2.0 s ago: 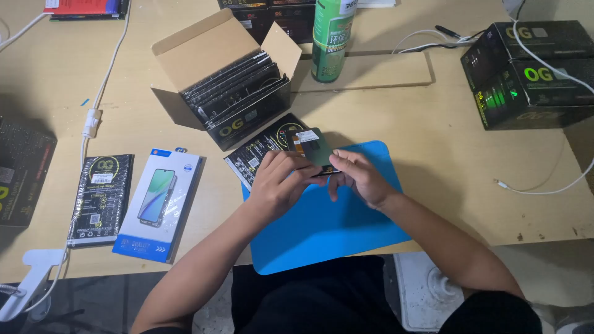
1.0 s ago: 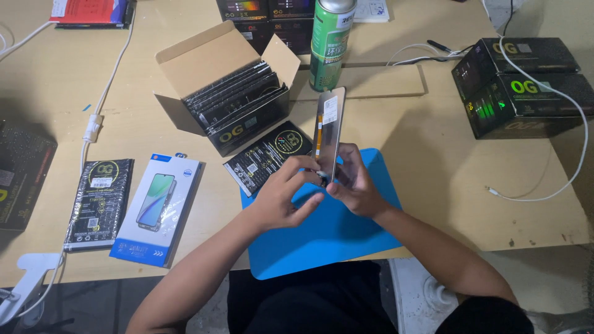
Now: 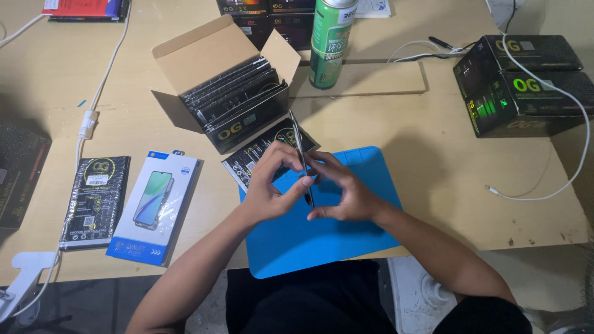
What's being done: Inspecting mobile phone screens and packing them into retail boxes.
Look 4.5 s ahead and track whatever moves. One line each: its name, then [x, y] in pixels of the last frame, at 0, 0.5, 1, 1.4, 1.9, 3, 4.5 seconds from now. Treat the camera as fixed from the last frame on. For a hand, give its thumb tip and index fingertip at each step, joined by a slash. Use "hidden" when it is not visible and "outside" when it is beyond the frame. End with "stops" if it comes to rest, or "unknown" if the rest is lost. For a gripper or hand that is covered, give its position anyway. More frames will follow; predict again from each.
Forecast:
phone screen with printed protective film: [303, 158] [292, 169] [304, 155] [307, 147] [305, 147] [328, 187] [314, 165]
left hand: [311, 178]/[302, 172] [284, 173]/[285, 174] [318, 192]/[303, 168] [316, 184]/[303, 153] [298, 160]/[305, 142] [324, 196]/[337, 186] [310, 176]/[324, 162]
right hand: [309, 221]/[303, 156] [306, 222]/[294, 170] [309, 214]/[303, 157] [309, 201]/[311, 148] [317, 182]/[325, 140] [349, 161]/[342, 131] [309, 215]/[323, 143]

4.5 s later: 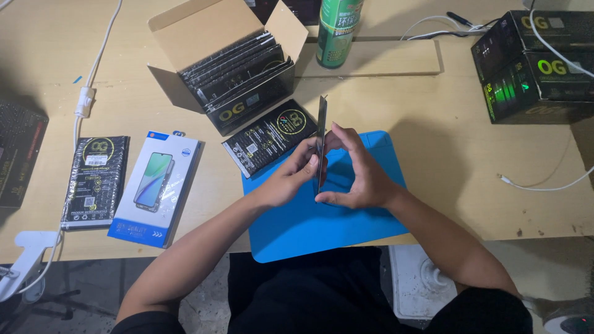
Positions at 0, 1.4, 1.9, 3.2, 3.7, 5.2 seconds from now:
phone screen with printed protective film: [321, 147] [303, 141] [312, 146] [343, 149] [341, 158] [313, 111]
left hand: [317, 158]/[331, 143] [271, 138]/[330, 136] [285, 141]/[337, 159] [304, 138]/[317, 166] [318, 162]/[320, 158] [284, 121]/[290, 110]
right hand: [315, 198]/[331, 123] [328, 161]/[327, 125] [325, 164]/[318, 133] [371, 135]/[383, 109] [370, 145]/[383, 125] [358, 120]/[360, 116]

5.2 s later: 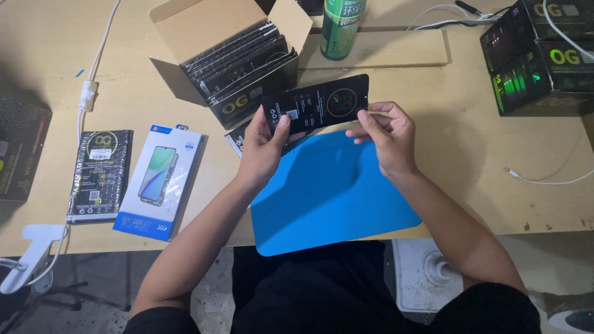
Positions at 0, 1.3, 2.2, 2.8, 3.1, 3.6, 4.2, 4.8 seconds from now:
phone screen with printed protective film: [316, 105] [316, 105] [312, 95] [309, 108] [311, 111] [316, 142] [325, 149] [327, 136]
left hand: [287, 115]/[293, 103] [295, 138]/[295, 133] [289, 137]/[288, 111] [285, 147]/[287, 112] [287, 145]/[296, 118] [291, 141]/[303, 145] [295, 128]/[294, 157] [291, 130]/[304, 147]
right hand: [362, 113]/[365, 110] [333, 159]/[333, 158] [384, 138]/[380, 132] [377, 148]/[377, 144] [378, 126]/[379, 129] [369, 121]/[369, 129] [381, 113]/[379, 120] [387, 116]/[387, 124]

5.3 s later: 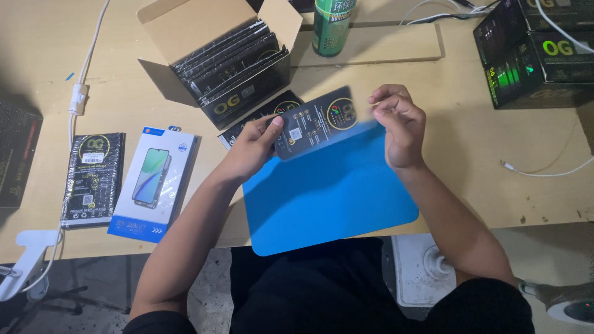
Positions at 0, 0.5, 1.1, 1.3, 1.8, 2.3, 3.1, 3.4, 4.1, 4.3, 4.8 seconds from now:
phone screen with printed protective film: [316, 123] [312, 116] [312, 115] [307, 112] [320, 114] [318, 105] [333, 112] [350, 98] [367, 85] [374, 82] [362, 93]
black OG bubble sleeve: [264, 116] [264, 116] [264, 116] [264, 116] [264, 116] [264, 116] [264, 116] [275, 127] [281, 125] [286, 125] [280, 128]
left hand: [288, 114]/[299, 137] [284, 113]/[295, 131] [278, 110]/[296, 132] [277, 106]/[294, 129] [281, 115]/[306, 112] [278, 116]/[303, 108] [298, 130]/[311, 117] [303, 133]/[283, 103] [301, 152]/[270, 85] [306, 155]/[284, 87] [305, 152]/[292, 89]
right hand: [377, 110]/[378, 118] [367, 103]/[366, 112] [366, 101]/[363, 106] [378, 93]/[377, 100] [310, 167]/[297, 143] [321, 143]/[307, 119] [366, 106]/[360, 90] [386, 97]/[389, 78] [401, 88]/[417, 62] [410, 89]/[430, 64] [399, 100]/[418, 76]

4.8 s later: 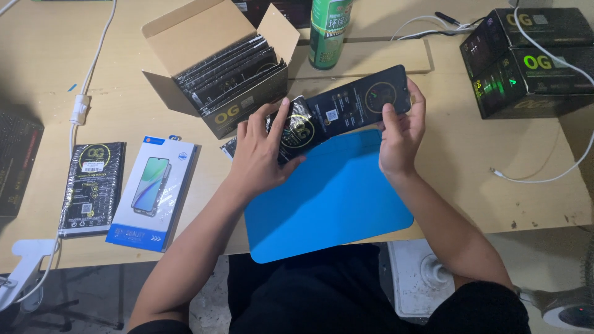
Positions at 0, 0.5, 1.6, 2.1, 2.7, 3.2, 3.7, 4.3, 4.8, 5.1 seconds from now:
phone screen with printed protective film: [355, 104] [327, 117] hidden hidden hidden hidden hidden hidden hidden hidden
black OG bubble sleeve: [278, 135] [281, 137] [226, 33] [245, 56] hidden hidden hidden hidden hidden hidden
black OG cardboard box with flaps: [231, 85] [231, 85] [231, 85] [231, 85] [233, 83] [257, 114] [292, 154] stops
left hand: [301, 161]/[289, 100] [305, 164]/[293, 103] [196, 56]/[183, 43] [239, 63]/[234, 66] [255, 114]/[242, 81] [278, 154]/[273, 108] [301, 191]/[309, 157] [313, 193]/[309, 158] [325, 197]/[315, 170] [327, 193]/[313, 168]
right hand: [391, 110]/[407, 88] [341, 131]/[342, 105] [339, 135]/[339, 115] [335, 138]/[329, 127] [335, 139]/[329, 129] [362, 115]/[358, 102] [366, 106]/[345, 98] [366, 106]/[342, 103] stops

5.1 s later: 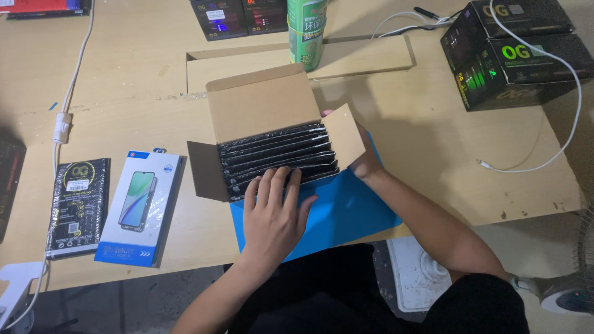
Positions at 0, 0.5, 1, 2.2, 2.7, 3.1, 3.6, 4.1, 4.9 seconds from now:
left hand: [314, 198]/[299, 174] [325, 210]/[311, 188] [317, 201]/[297, 177] [269, 198]/[257, 184] [239, 211]/[220, 189] [251, 190]/[233, 178] [252, 191]/[234, 183] [254, 194]/[235, 186] [251, 196]/[237, 187]
right hand: [348, 109]/[326, 107] [346, 108]/[323, 105] [348, 111]/[323, 107] [313, 143]/[312, 112] [313, 148]/[319, 129] [344, 145]/[321, 157] [307, 179]/[310, 175] [308, 178]/[311, 176] [309, 181]/[313, 178]

